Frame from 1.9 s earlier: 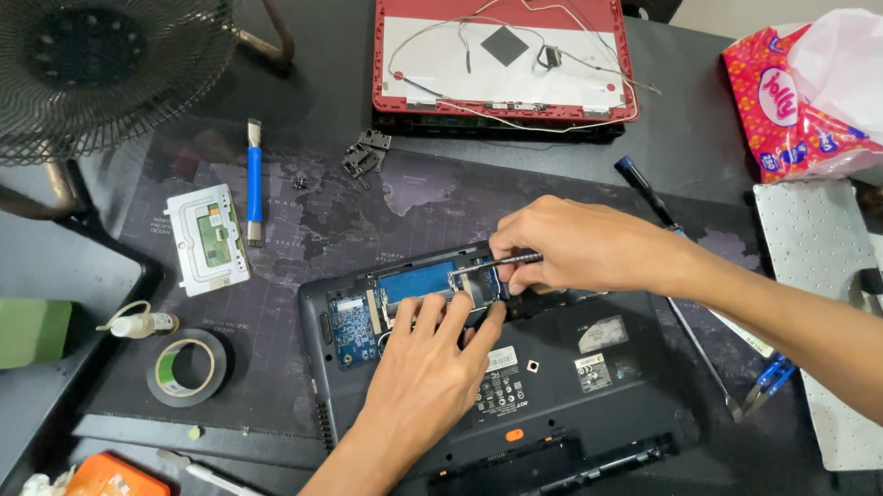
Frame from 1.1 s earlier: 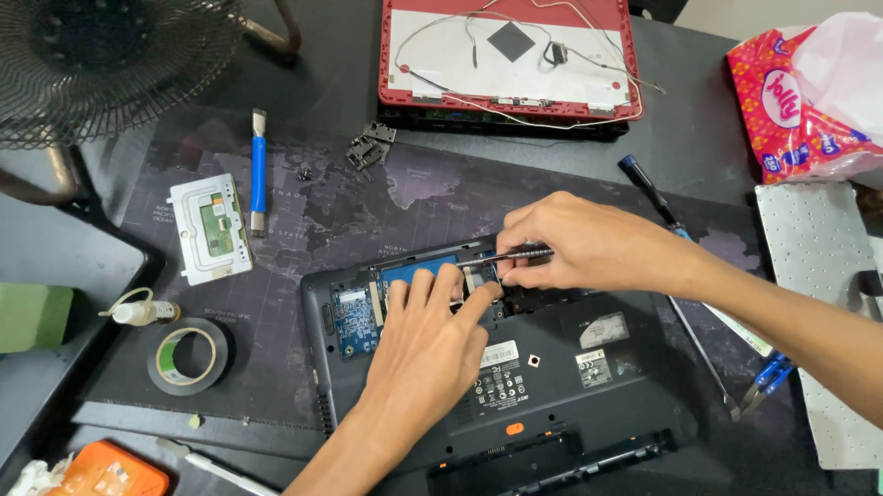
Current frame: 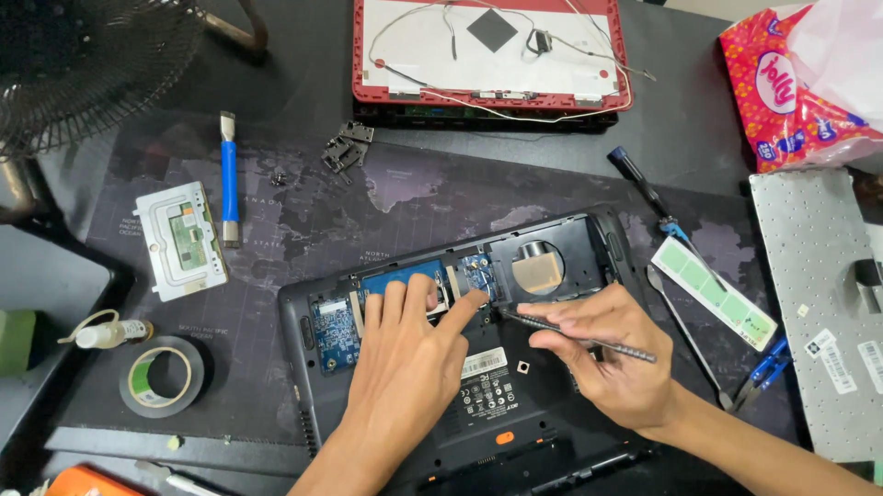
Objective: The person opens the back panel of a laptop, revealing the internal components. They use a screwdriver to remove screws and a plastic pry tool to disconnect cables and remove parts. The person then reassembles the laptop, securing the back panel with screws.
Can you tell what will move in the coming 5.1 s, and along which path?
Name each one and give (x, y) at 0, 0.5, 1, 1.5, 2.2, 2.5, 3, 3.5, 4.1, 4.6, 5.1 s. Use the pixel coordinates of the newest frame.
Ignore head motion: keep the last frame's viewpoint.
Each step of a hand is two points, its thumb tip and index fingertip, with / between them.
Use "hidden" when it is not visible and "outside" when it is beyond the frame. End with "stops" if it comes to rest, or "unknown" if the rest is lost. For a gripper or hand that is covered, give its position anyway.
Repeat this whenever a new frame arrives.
left hand: (452, 342)/(476, 291) (456, 342)/(476, 293) (456, 345)/(479, 293) (457, 345)/(479, 293) (458, 345)/(478, 293) (459, 344)/(479, 293) (458, 345)/(486, 290) (452, 335)/(474, 292) (479, 281)/(471, 262) (478, 280)/(472, 269) (458, 283)/(449, 277)
right hand: (544, 337)/(568, 322) (539, 345)/(563, 328) (536, 341)/(558, 330) (540, 343)/(562, 329) (537, 346)/(562, 330) (538, 344)/(561, 330) (538, 342)/(551, 333) (535, 339)/(555, 333) (527, 343)/(553, 337) stops

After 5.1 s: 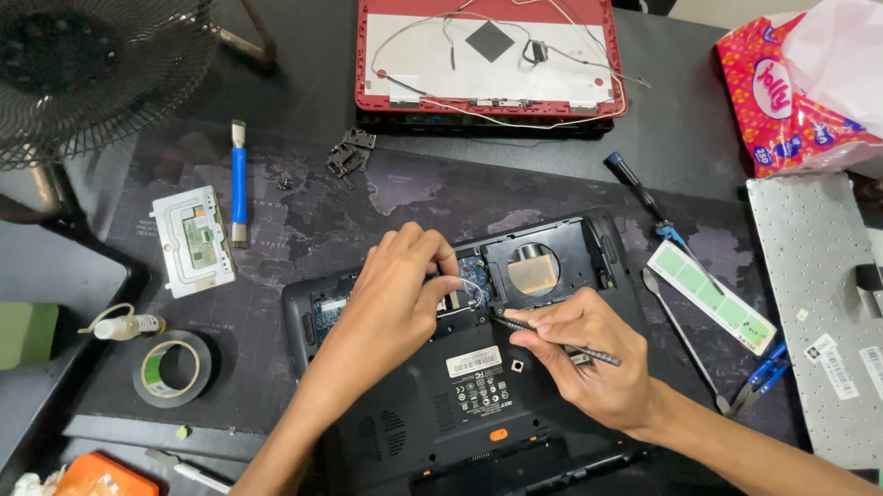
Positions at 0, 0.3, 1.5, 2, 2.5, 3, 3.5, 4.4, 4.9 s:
thin dark metal pry tool: (556, 340) (559, 332) (587, 294) (591, 291) (737, 218) (721, 212) (725, 210) stops
black and blue screwdriver: (647, 201) (647, 201) (647, 201) (647, 201) (647, 201) (647, 201) (635, 175) (661, 203) (660, 203)
left hand: (455, 281)/(446, 276) (470, 278)/(462, 270) (459, 284)/(472, 252) (465, 286)/(473, 242) (564, 305)/(579, 271) (660, 261)/(674, 239) (668, 233)/(679, 217) (652, 222)/(676, 200) (646, 222)/(665, 208)
right hand: (522, 340)/(542, 330) (529, 337)/(545, 327) (551, 302)/(575, 286) (569, 298)/(589, 283) (748, 242)/(746, 204) (751, 267)/(730, 223) (712, 247)/(719, 217) (698, 249)/(705, 237) (698, 248)/(704, 235)

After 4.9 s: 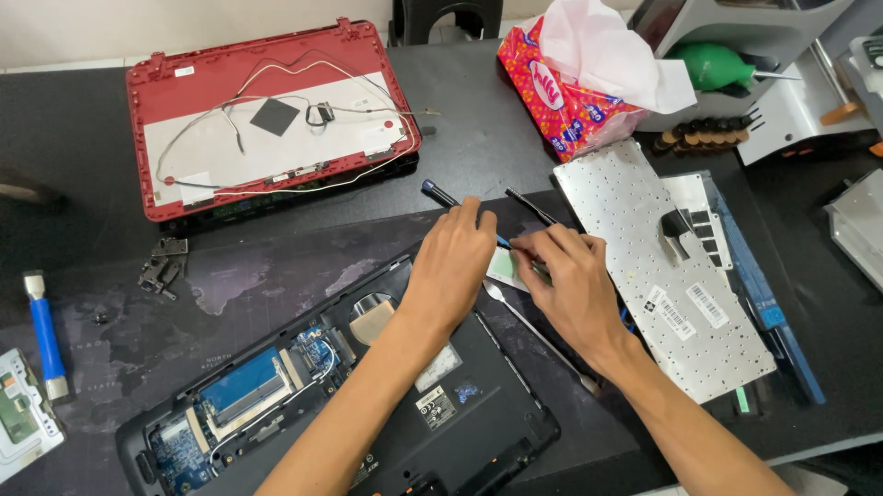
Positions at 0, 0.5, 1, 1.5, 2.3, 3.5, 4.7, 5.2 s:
black and blue screwdriver: (480, 225) (483, 222) (537, 177) (567, 189) (457, 246) (320, 358) (301, 288) (301, 343)
small blue magnet holding screws: hidden hidden (466, 236) (478, 244) (311, 376) (276, 405) (130, 358) (112, 371)
left hand: (470, 248)/(480, 231) (446, 239)/(447, 229) (458, 238)/(464, 218) (469, 252)/(474, 237) (284, 378)/(318, 360) (245, 401)/(275, 395) (120, 372)/(111, 359) (226, 397)/(251, 395)
right hand: (516, 261)/(516, 247) (517, 259)/(512, 230) (562, 237)/(544, 212) (568, 248)/(552, 227) (478, 290)/(464, 283) (301, 406)/(291, 372) (278, 360)/(284, 349) (277, 378)/(273, 353)

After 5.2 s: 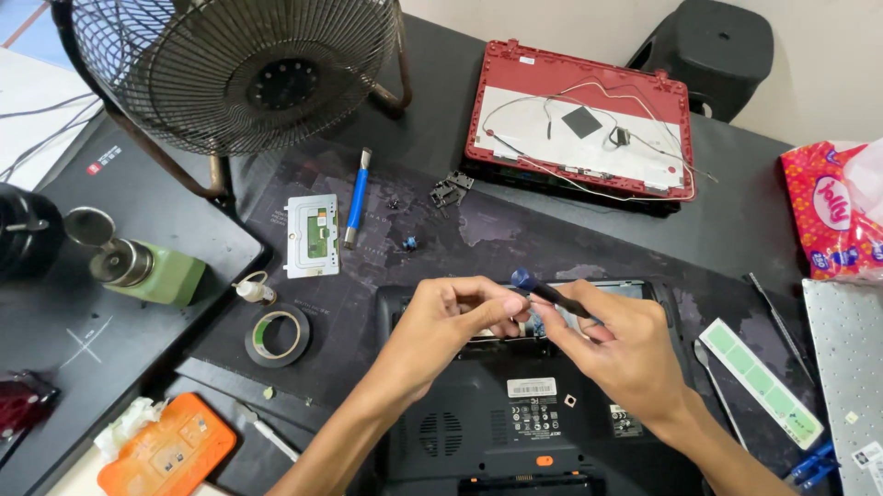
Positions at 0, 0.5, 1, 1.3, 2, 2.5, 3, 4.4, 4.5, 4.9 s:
black and blue screwdriver: (559, 299) (542, 302) (575, 263) (623, 289) (658, 283) (659, 324) (500, 238) (369, 245) (357, 246) (386, 238)
left hand: (513, 305)/(522, 315) (508, 307)/(523, 311) (495, 294)/(509, 296) (507, 310)/(517, 312) (531, 353)/(533, 343) (510, 354)/(511, 343) (349, 335)/(363, 302) (348, 352)/(367, 313) (347, 352)/(368, 313) (350, 323)/(370, 305)
right hand: (546, 314)/(551, 294) (529, 324)/(532, 301) (592, 286)/(576, 277) (601, 317)/(604, 284) (629, 313)/(640, 277) (643, 337)/(649, 294) (503, 252)/(565, 178) (370, 249)/(390, 209) (367, 251)/(387, 211) (393, 248)/(409, 200)

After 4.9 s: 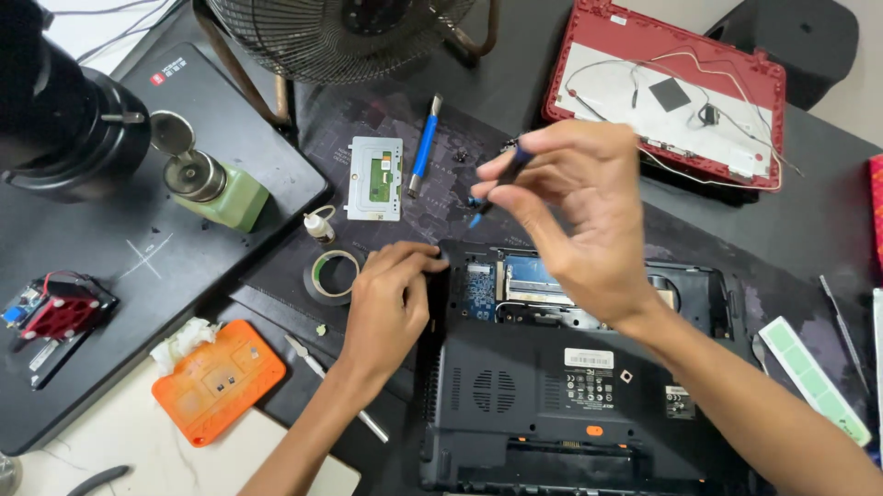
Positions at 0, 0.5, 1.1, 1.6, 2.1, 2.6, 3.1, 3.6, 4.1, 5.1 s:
black and blue screwdriver: (499, 183) (681, 184) (625, 217) (657, 245) (686, 286) (672, 290) (651, 259) (614, 272) (642, 252) (828, 275)
small blue magnet holding screws: (473, 201) (483, 195) (496, 237) (533, 254) (563, 296) (570, 281) (481, 211) stops
left hand: (417, 272)/(440, 256) (478, 203)/(488, 188) (491, 233)/(504, 224) (528, 253)/(535, 247) (558, 284)/(568, 272) (567, 282)/(567, 267) (482, 219)/(479, 210) (564, 272)/(572, 275) (552, 255)/(549, 259) (574, 276)/(569, 268)
right hand: (502, 196)/(537, 144) (682, 207)/(686, 157) (625, 235)/(608, 195) (615, 255)/(603, 231) (630, 303)/(615, 282) (604, 304)/(612, 273) (596, 269)/(602, 257) (581, 283)/(588, 263) (622, 277)/(609, 231) (828, 275)/outside

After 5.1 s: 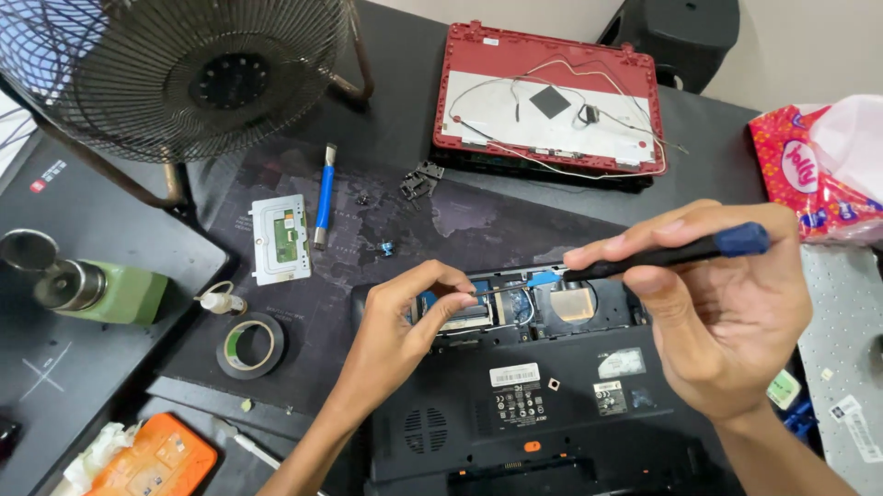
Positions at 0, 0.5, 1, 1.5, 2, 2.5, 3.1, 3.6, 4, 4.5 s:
black and blue screwdriver: (642, 260) (826, 318) (821, 202) (774, 211) (766, 210) (760, 210) (759, 194) (659, 235) (641, 233) (654, 238)
left hand: (467, 298)/(462, 290) (559, 317)/(549, 306) (666, 331)/(676, 283) (660, 328)/(673, 287) (657, 330)/(673, 287) (655, 332)/(673, 289) (652, 332)/(672, 287) (570, 271)/(559, 263) (504, 229)/(499, 230) (421, 291)/(415, 272)
right hand: (641, 260)/(680, 233) (840, 305)/outside (836, 207)/outside (758, 210)/(844, 176) (783, 194)/(849, 170) (778, 199)/(834, 179) (746, 203)/(818, 159) (659, 247)/(627, 214) (640, 240)/(616, 218) (584, 280)/(577, 260)

